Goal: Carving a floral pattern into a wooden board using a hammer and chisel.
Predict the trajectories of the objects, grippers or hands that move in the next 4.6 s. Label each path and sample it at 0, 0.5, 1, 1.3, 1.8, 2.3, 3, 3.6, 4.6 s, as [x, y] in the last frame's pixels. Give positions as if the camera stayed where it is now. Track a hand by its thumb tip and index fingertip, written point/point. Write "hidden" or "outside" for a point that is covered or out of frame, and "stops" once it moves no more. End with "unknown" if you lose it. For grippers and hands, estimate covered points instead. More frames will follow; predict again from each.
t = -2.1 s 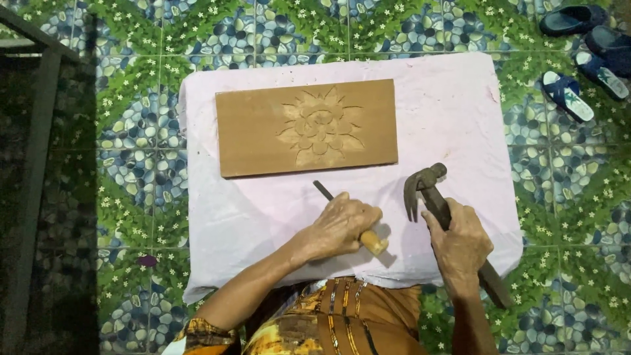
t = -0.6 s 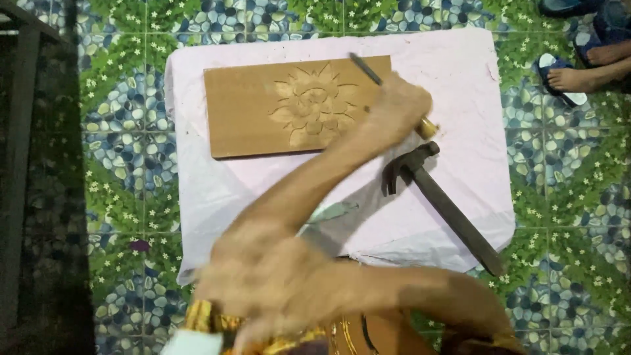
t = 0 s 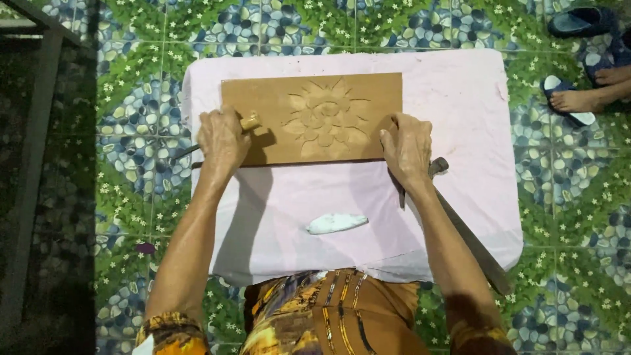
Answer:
carved wooden board: [313, 119] [331, 133] stops
wooden-handled chisel: [215, 140] [233, 160] [276, 191] [276, 192] [275, 191] [274, 193] [304, 181] [300, 188] [302, 192]
folded white-blue sandpaper: [336, 224] [336, 224] [380, 138] [356, 144] [336, 154] [333, 156] [365, 162] [358, 165] [373, 135]
left hand: [247, 140]/[230, 114] [257, 164]/[256, 147] [290, 201]/[300, 183] [290, 202]/[299, 183] [284, 205]/[297, 178] [284, 205]/[298, 181] [320, 193]/[328, 171] [319, 197]/[327, 170] [323, 200]/[327, 175]
right hand: [383, 136]/[393, 118] [352, 205]/[355, 210] [382, 143]/[387, 150] [366, 155]/[360, 148] [346, 152]/[338, 154] [336, 168]/[328, 166] [376, 160]/[370, 155] [363, 167]/[351, 164] [387, 139]/[379, 138]

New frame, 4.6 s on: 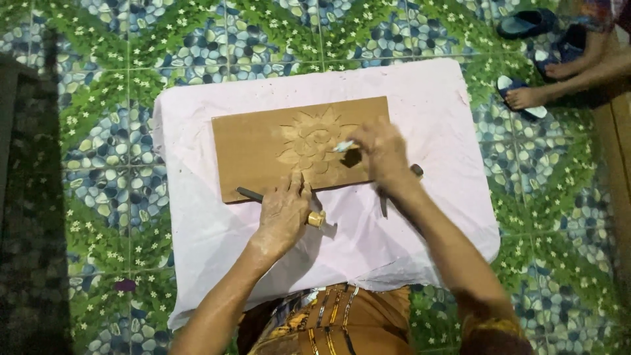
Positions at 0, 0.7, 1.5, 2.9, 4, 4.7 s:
folded white-blue sandpaper: [346, 146] [390, 146] [376, 128] [337, 114] [326, 135] [327, 154]
right hand: [359, 146]/[351, 146] [399, 152]/[389, 146] [380, 138]/[376, 132] [337, 104]/[339, 108] [333, 128]/[331, 130] [334, 146]/[339, 146]

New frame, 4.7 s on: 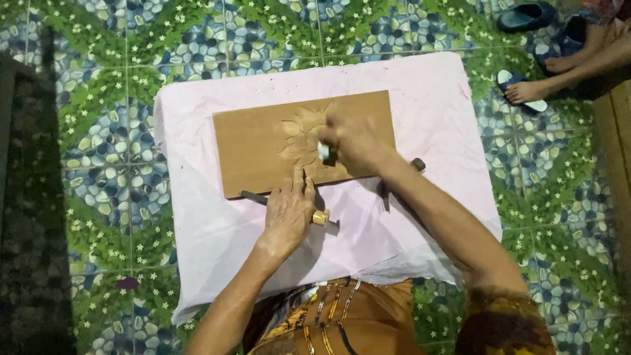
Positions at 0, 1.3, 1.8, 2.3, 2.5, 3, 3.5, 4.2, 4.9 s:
wooden-handled chisel: [284, 207] [285, 205] [284, 207] [283, 207] [284, 207] [283, 204] [273, 212] [250, 227] [275, 215]
folded white-blue sandpaper: [324, 149] [308, 146] [306, 115] [294, 107] [304, 124] [297, 133] [286, 159] [308, 249] [333, 240]
left hand: [299, 212]/[308, 178] [301, 207]/[309, 177] [300, 210]/[309, 176] [301, 210]/[308, 177] [298, 212]/[308, 179] [301, 213]/[307, 179] [289, 229]/[296, 196] [272, 241]/[276, 224] [297, 229]/[304, 207]
right hand: [332, 142]/[337, 142] [320, 138]/[311, 140] [318, 110]/[313, 107] [309, 107]/[302, 105] [308, 111]/[301, 111] [298, 126]/[294, 131] [283, 147]/[281, 151] [316, 237]/[300, 240] [414, 211]/[431, 194]

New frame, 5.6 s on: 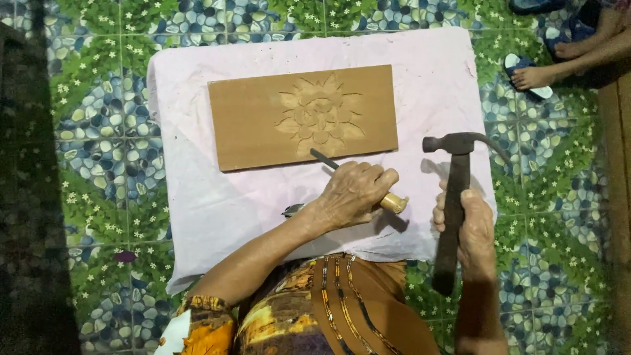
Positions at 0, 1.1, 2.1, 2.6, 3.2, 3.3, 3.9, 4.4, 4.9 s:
wooden-handled chisel: [359, 179] [381, 157] [297, 106] [295, 108] [297, 105] [301, 102] [375, 132] [385, 143] [384, 144]
claw hammer: [455, 202] [408, 214] [406, 211] [406, 214] [407, 215] [407, 215] [406, 215] [453, 218] [461, 224]
left hand: [381, 192]/[385, 180] [403, 172]/[403, 162] [301, 75]/[293, 99] [290, 76]/[284, 103] [294, 69]/[287, 98] [303, 66]/[295, 94] [404, 138]/[402, 126] [415, 140]/[402, 150] [416, 143]/[402, 150]
right hand: [467, 188]/[445, 184] [398, 196]/[398, 191] [394, 195]/[390, 190] [394, 196]/[389, 191] [394, 196]/[389, 192] [394, 196]/[389, 192] [398, 197]/[394, 193] [440, 209]/[439, 204] [438, 222]/[441, 203]

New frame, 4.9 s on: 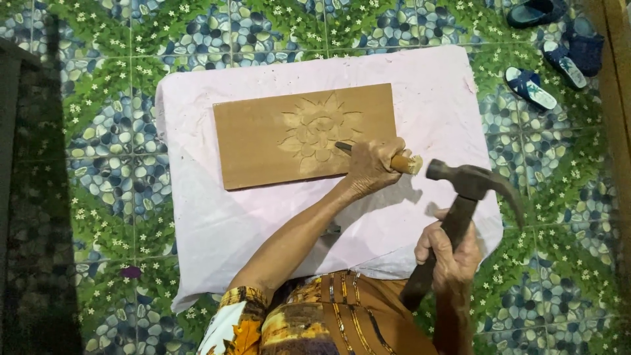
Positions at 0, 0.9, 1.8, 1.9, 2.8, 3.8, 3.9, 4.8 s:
wooden-handled chisel: [378, 155] [378, 156] [354, 156] [368, 160] [373, 168] [311, 127] [314, 128] [357, 173]
claw hammer: [451, 232] [442, 239] [376, 173] [329, 156] [460, 221] [412, 242] stops
left hand: [409, 153]/[395, 160] [408, 160]/[397, 163] [363, 165]/[364, 155] [372, 166]/[365, 163] [407, 165]/[391, 175] [328, 104]/[323, 120] [336, 108]/[327, 120] [388, 182]/[373, 187]
right hand: [433, 230]/[436, 211] [433, 232]/[433, 220] [358, 195]/[342, 165] [317, 195]/[295, 166] [441, 225]/[441, 196] [400, 230]/[398, 217] [400, 232]/[399, 218] [399, 236]/[399, 217]

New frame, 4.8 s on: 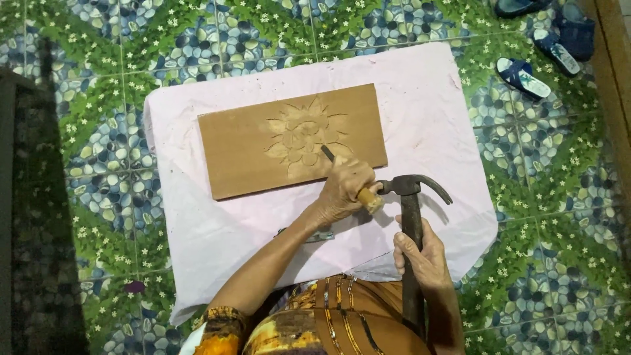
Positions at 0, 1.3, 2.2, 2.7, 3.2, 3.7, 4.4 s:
wooden-handled chisel: [351, 177] [368, 154] [366, 155] [364, 157] [357, 159] [276, 147] [270, 142]
claw hammer: [413, 247] [445, 229] [444, 224] [441, 233] [468, 239] [437, 232] [401, 228]
left hand: [383, 184]/[368, 190] [401, 148]/[382, 159] [399, 150]/[381, 163] [393, 152]/[380, 164] [386, 156]/[374, 161] [265, 130]/[266, 141] [215, 131]/[255, 125]
right hand: [398, 237]/[398, 218] [432, 221]/[432, 198] [436, 215]/[437, 204] [428, 221]/[427, 209] [462, 228]/[459, 217] [434, 217]/[427, 207] [397, 201]/[386, 197]

